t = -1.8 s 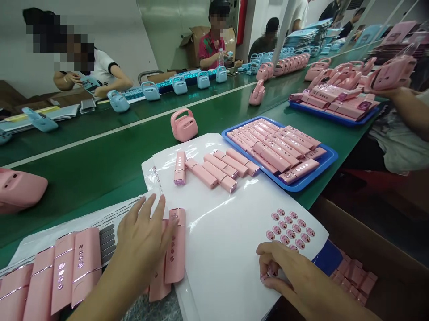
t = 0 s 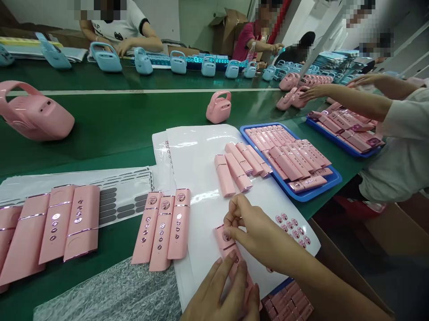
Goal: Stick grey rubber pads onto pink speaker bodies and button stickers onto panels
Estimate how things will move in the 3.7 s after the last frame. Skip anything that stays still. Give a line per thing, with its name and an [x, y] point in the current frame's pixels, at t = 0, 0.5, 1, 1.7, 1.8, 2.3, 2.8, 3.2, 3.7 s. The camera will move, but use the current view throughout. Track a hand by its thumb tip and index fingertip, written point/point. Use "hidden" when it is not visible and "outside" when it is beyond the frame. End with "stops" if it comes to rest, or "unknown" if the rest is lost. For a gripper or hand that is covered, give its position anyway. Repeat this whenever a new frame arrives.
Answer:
pink stick-shaped microphone: [235, 263] [227, 254] [193, 251] stops
pink stick-shaped microphone: [225, 175] [225, 175] [230, 170] [251, 244] [250, 224] [250, 248] [248, 250] [248, 250] [245, 244]
round pink sticker: [227, 235] [222, 230] hidden hidden hidden [198, 217] stops
round pink sticker: hidden hidden hidden [272, 244] [272, 244] [266, 224] [245, 228] [245, 229] [241, 223]
left hand: [236, 291]/[247, 278] [235, 282]/[240, 269] [215, 193]/[230, 195] [237, 216]/[246, 204] [239, 215]/[250, 195] [281, 290]/[268, 284] [269, 289]/[264, 298] [270, 287]/[267, 293] [268, 283]/[266, 285]
right hand: [230, 227]/[232, 221] [235, 221]/[237, 219] [272, 253]/[264, 240] [269, 248]/[267, 249] [269, 248]/[269, 250] [269, 221]/[275, 219] [251, 222]/[252, 213] [250, 224]/[252, 217] [266, 218]/[263, 216]

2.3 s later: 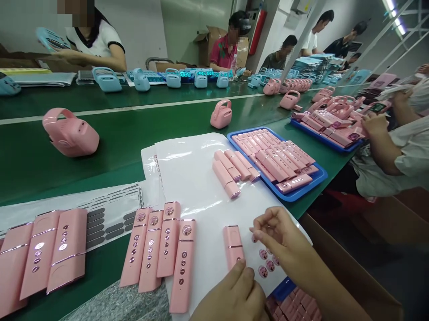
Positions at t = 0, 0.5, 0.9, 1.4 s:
round pink sticker: [253, 230] [234, 236] [233, 237] [230, 231]
left hand: [270, 297]/[261, 292] [260, 297]/[257, 307] [259, 295]/[259, 302] [258, 291]/[258, 294]
right hand: [256, 226]/[262, 224] [239, 229]/[238, 220] [239, 231]/[239, 224] [253, 224]/[250, 222]

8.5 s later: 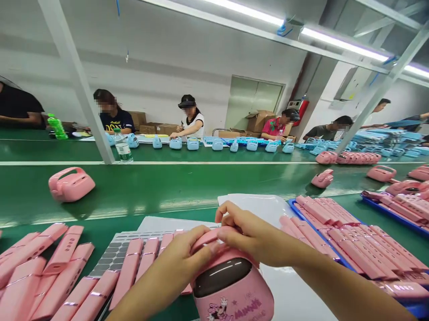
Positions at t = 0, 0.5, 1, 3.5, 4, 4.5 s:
pink speaker with handle: [231, 285] [143, 276] [157, 273] hidden [176, 309] [176, 308]
left hand: [218, 240]/[222, 234] [135, 252]/[152, 247] [146, 266]/[155, 261] unknown
right hand: [217, 234]/[215, 230] [206, 234]/[207, 225] [198, 236]/[199, 233] [195, 276]/[209, 243] [194, 274]/[208, 239] [198, 274]/[208, 241]

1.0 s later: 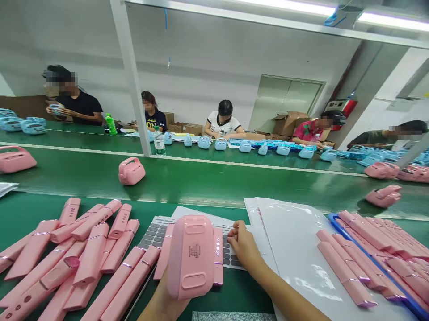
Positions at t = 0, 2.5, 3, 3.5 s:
pink speaker with handle: [192, 257] hidden [213, 293] [215, 292]
right hand: [226, 232]/[227, 230] [240, 266]/[252, 238] stops

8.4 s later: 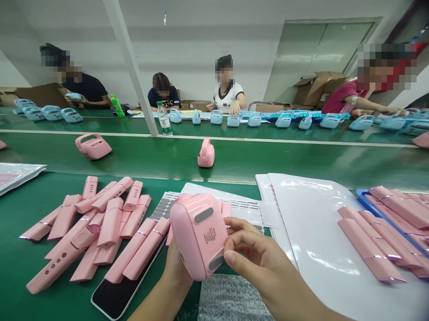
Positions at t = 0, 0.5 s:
left hand: [196, 218]/[206, 218] [201, 228]/[206, 221]

